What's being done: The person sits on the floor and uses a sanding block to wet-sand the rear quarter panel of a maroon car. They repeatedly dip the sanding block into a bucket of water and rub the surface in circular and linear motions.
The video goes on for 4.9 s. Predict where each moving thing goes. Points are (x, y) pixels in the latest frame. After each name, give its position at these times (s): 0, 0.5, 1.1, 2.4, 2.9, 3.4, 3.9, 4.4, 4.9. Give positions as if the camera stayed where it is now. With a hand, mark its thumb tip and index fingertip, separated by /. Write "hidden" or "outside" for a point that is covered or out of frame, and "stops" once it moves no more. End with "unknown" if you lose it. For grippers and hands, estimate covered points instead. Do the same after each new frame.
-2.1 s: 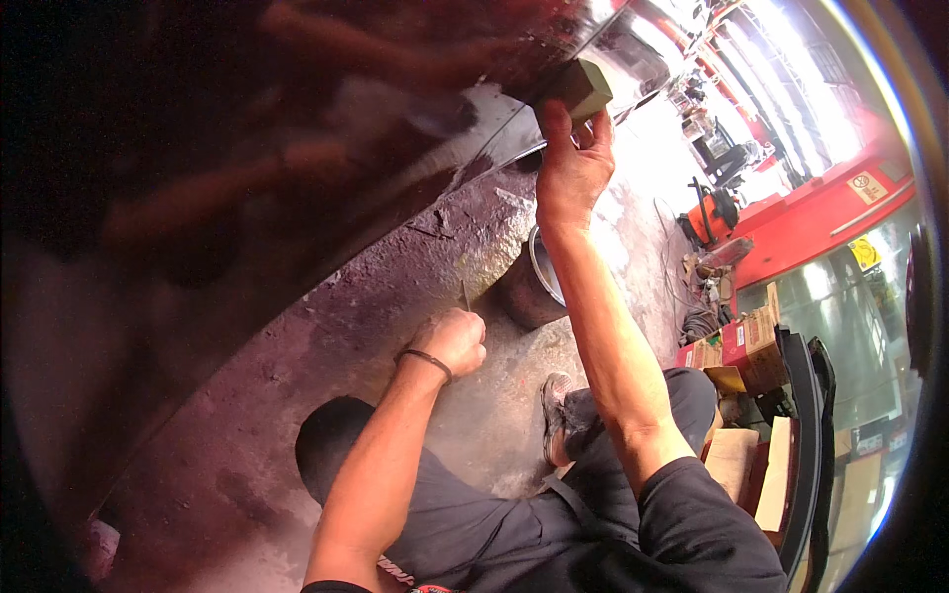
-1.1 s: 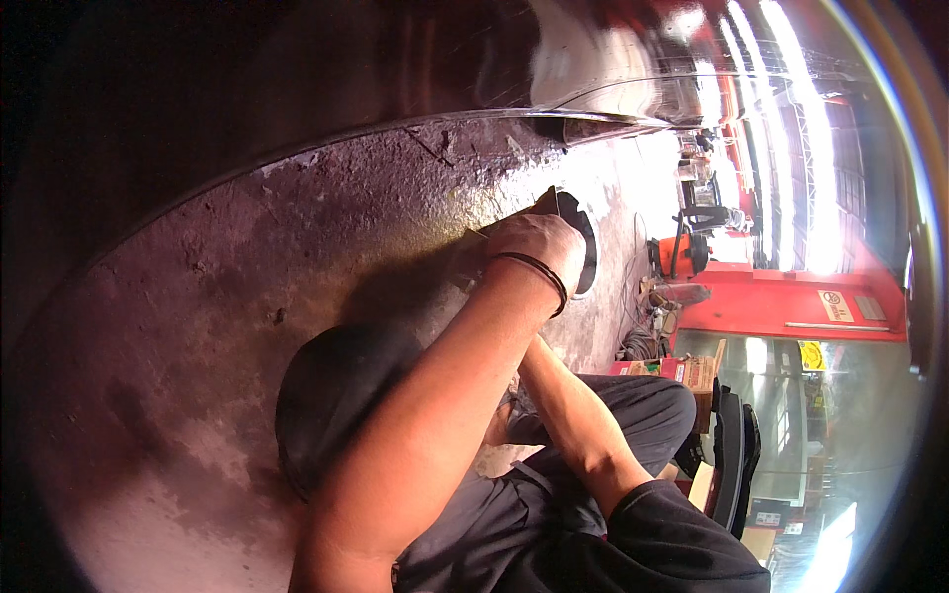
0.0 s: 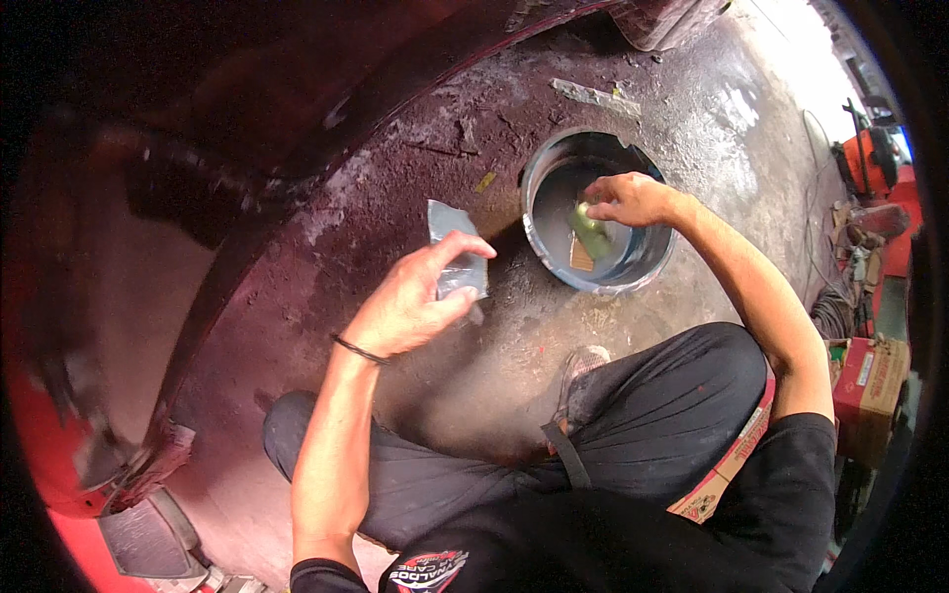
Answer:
green sanding block: (590, 231) (662, 132) stops
gray sandpaper sheet: (457, 252) (570, 228) hidden hidden hidden hidden hidden hidden hidden
dark plastic bucket: (598, 211) (574, 225) (640, 167) (647, 137) (680, 111) (669, 121) stops
wet gray rag: hidden hidden hidden hidden hidden hidden (633, 170) (651, 148) (642, 140)
dark sandpaper pad with yellow edge: hidden hidden hidden hidden (690, 56) (678, 89) (666, 118) (659, 109) (670, 110)
left hand: (472, 293)/(487, 257) (539, 206)/(505, 184) (593, 143)/(579, 150) (593, 102)/(574, 100) (622, 86)/(612, 76) (627, 170)/(616, 164) (629, 147)/(612, 113) (654, 106)/(646, 111) (636, 175)/(598, 144)
right hand: (591, 217)/(590, 190) (567, 200)/(565, 194) (651, 152)/(640, 140) outside (705, 53)/(702, 52) (625, 163)/(622, 160) (665, 105)/(662, 106) (657, 86)/(646, 105) (630, 157)/(633, 155)

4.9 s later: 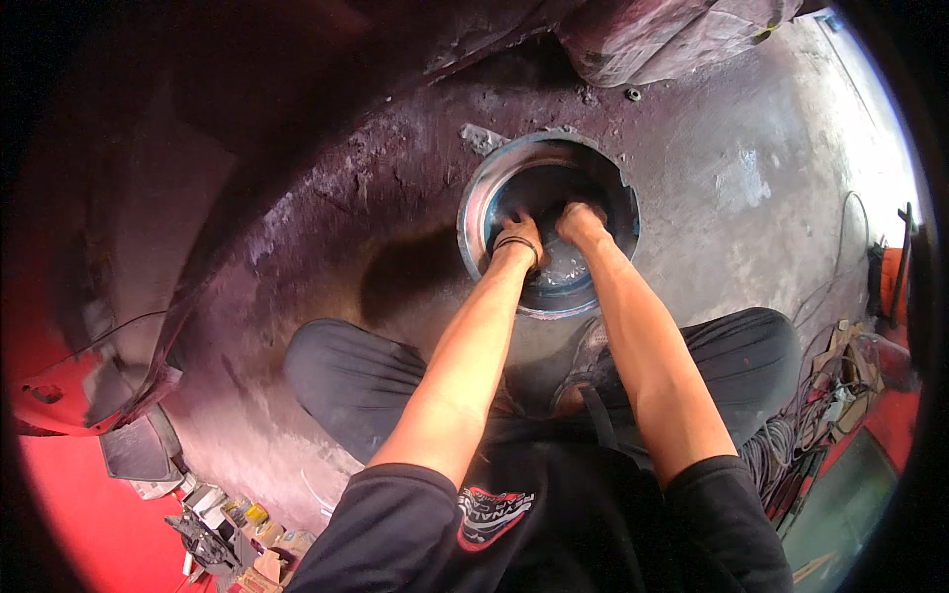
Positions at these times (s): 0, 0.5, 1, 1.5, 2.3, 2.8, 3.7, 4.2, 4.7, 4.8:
wet gray rag: (527, 237) (525, 223) (532, 228) (548, 247) hidden hidden hidden hidden hidden hidden
dark sandpaper pad with yellow edge: (583, 202) (599, 205) (592, 200) (611, 222) hidden hidden hidden hidden hidden hidden
left hand: (541, 256)/(516, 207) (520, 187)/(525, 192) (544, 198)/(532, 200) (537, 202)/(541, 209) unknown
right hand: (557, 225)/(569, 219) (598, 199)/(611, 173) (580, 187)/(579, 186) (582, 208)/(582, 202) unknown

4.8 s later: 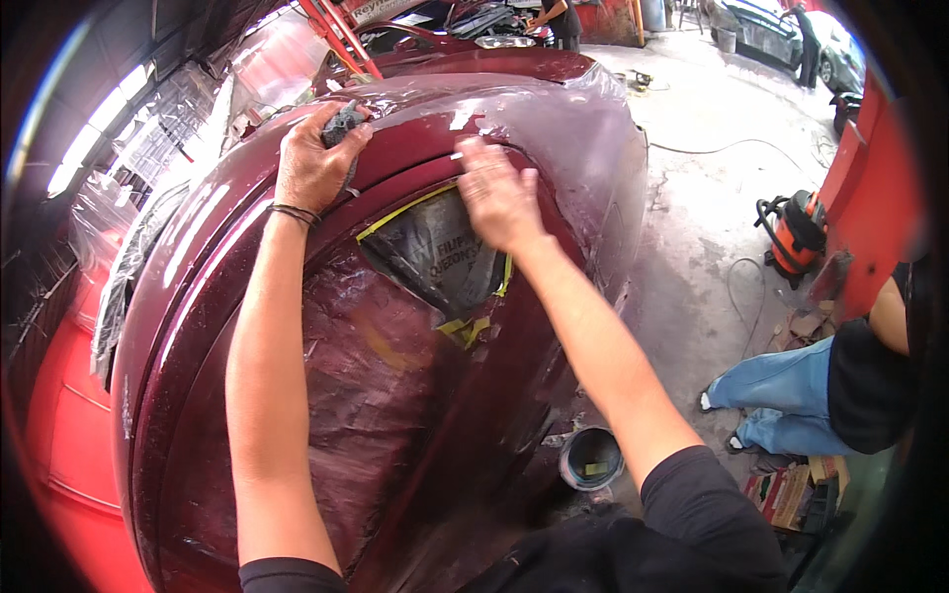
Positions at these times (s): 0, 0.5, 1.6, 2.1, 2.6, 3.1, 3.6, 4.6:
wet gray rag: (342, 125) (354, 122) (349, 127) (337, 132) hidden hidden hidden (104, 438)
dark sandpaper pad with yellow edge: (412, 167) (516, 147) hidden (532, 309) (463, 364) (390, 512) (373, 544) hidden
right hand: (466, 181)/(466, 148) (507, 192)/(515, 159) (520, 261)/(540, 229) (515, 346)/(534, 311) (470, 393)/(479, 352) (399, 533)/(392, 508) (389, 566)/(376, 545) (322, 585)/(301, 571)

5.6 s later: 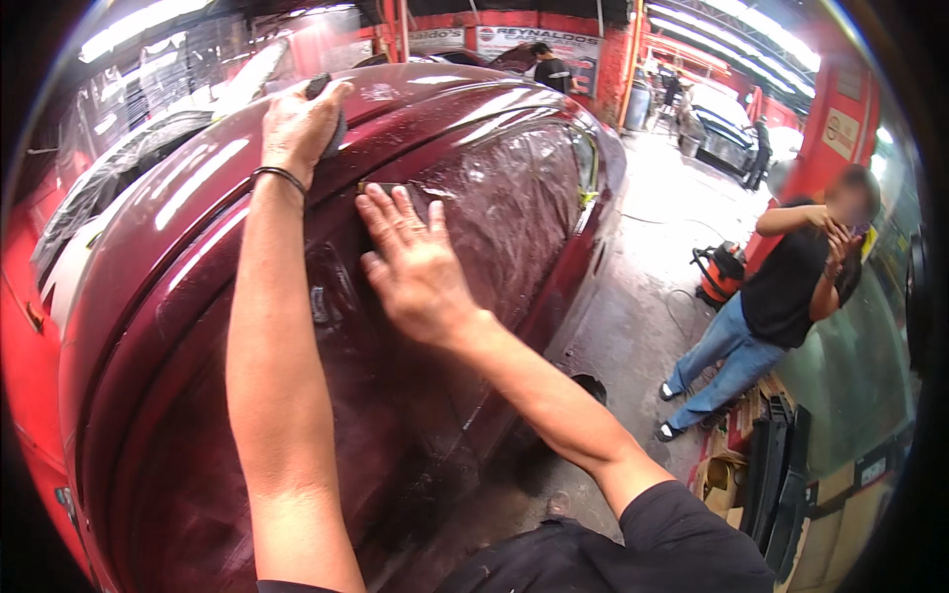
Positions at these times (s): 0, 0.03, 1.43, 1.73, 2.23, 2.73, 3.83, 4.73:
wet gray rag: (323, 98) (321, 98) (297, 128) (253, 146) (254, 148) (279, 110) (326, 101) hidden
left hand: (345, 83)/(335, 93) (344, 83)/(334, 93) (300, 103)/(297, 112) (267, 113)/(265, 124) (269, 112)/(265, 125) (314, 110)/(308, 95) (347, 111)/(327, 110) (331, 93)/(318, 81)
right hand: (369, 259)/(366, 200) (383, 249)/(377, 194) (536, 127)/(531, 109) (499, 153)/(485, 131) (541, 131)/(535, 112) (498, 143)/(489, 114) (371, 253)/(350, 198) (373, 274)/(377, 207)

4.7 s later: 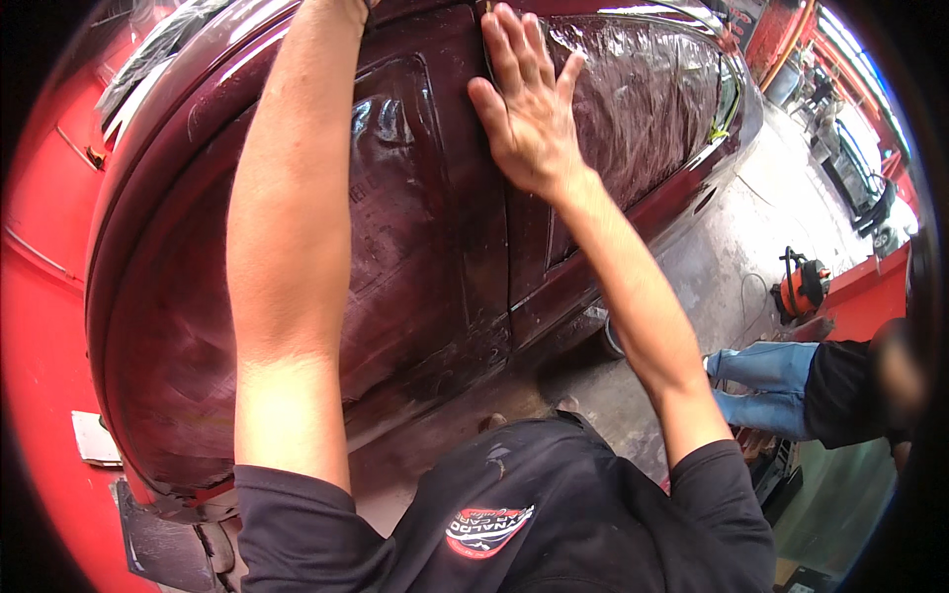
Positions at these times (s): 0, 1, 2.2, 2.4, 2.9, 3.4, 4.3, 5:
dark sandpaper pad with yellow edge: (486, 18) hidden (541, 71) (530, 229) (539, 241) (531, 247) (530, 232) (522, 186)
right hand: (471, 106)/(495, 39) (450, 174)/(501, 123) (488, 138)/(504, 81) (498, 250)/(511, 199) (499, 274)/(510, 225) (487, 282)/(499, 230) (485, 270)/(500, 215) (439, 124)/(476, 60)

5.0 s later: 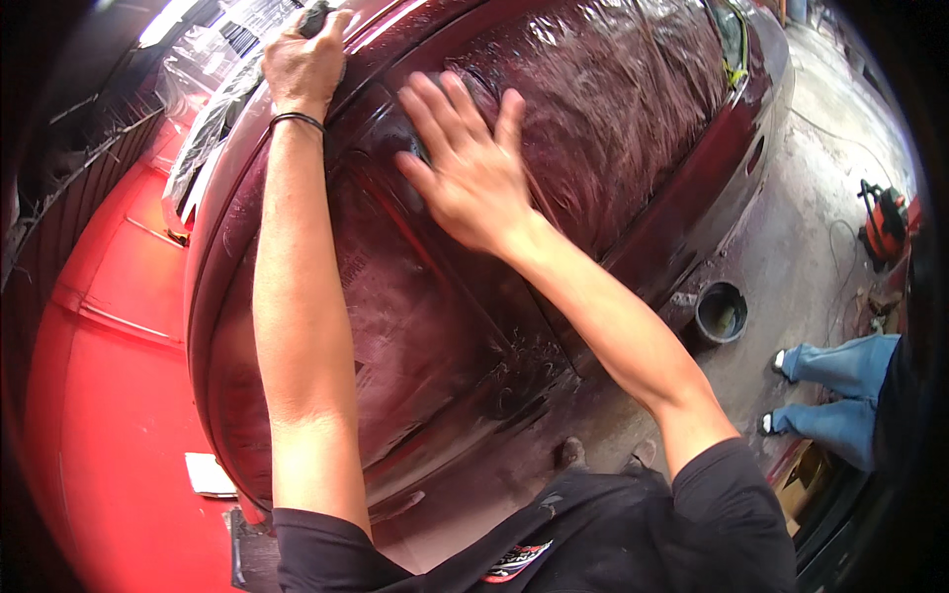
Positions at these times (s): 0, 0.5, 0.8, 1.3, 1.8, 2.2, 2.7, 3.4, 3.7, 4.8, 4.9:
wet gray rag: (314, 21) (292, 27) (297, 39) (307, 53) (293, 14) (292, 34) (325, 69) outside outside (297, 66) (292, 78)
dark sandpaper pad with yellow edge: (516, 210) (492, 179) hidden hidden hidden hidden hidden (402, 104) (447, 51) (459, 49) (457, 51)
left hand: (337, 18)/(323, 24) (323, 12)/(307, 33) outside/(313, 21) outside/(309, 14) (327, 8)/(318, 2) (317, 27)/(313, 20) (310, 25)/(308, 19) outside outside (324, 46)/(299, 42) (318, 58)/(291, 53)
right hand: (416, 184)/(422, 118) (436, 236)/(473, 182) (534, 300)/(574, 272) (567, 283)/(600, 260) (591, 269)/(619, 243) (621, 243)/(646, 216) (580, 324)/(588, 283) (443, 130)/(395, 94) (498, 73)/(450, 39) (526, 61)/(474, 21) (524, 67)/(469, 32)

